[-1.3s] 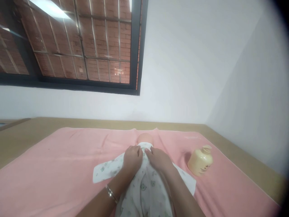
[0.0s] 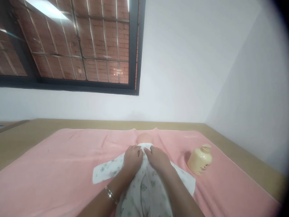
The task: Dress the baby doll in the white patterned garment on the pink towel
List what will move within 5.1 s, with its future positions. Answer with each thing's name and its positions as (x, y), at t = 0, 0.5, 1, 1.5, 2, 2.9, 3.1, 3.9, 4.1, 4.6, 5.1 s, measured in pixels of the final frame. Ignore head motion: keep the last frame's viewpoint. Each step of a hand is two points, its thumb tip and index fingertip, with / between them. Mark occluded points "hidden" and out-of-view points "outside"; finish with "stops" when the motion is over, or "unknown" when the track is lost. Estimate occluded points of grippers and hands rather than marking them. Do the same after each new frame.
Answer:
right hand: (146, 148)/(150, 152) (148, 147)/(150, 155) (149, 147)/(150, 156) (148, 147)/(151, 155) (147, 148)/(151, 155) (149, 148)/(152, 155) (149, 148)/(151, 155) (152, 149)/(152, 156) stops

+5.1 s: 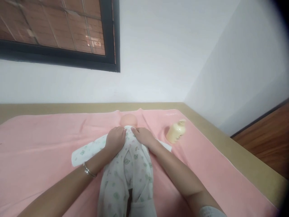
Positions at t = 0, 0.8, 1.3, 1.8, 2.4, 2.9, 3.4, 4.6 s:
left hand: (124, 130)/(123, 135) (124, 130)/(122, 137) (122, 131)/(122, 135) (121, 133)/(121, 137) (120, 135)/(121, 140) (120, 137)/(121, 143) (121, 136)/(121, 143) (120, 134)/(121, 141)
right hand: (132, 129)/(136, 136) (131, 130)/(135, 136) (132, 129)/(134, 138) (130, 131)/(132, 139) (129, 138)/(131, 138) (129, 143)/(127, 139) (129, 140)/(130, 139) (130, 140)/(130, 137)

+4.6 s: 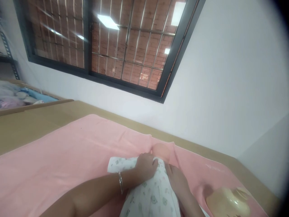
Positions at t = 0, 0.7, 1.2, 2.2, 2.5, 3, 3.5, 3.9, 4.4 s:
white patterned baby garment: (153, 192) (154, 192) (156, 192) (156, 194) (157, 195) stops
left hand: (155, 159)/(153, 166) (156, 158)/(154, 163) (157, 157)/(154, 161) stops
right hand: (163, 171)/(162, 167) (167, 163)/(165, 171) (168, 162)/(169, 170) stops

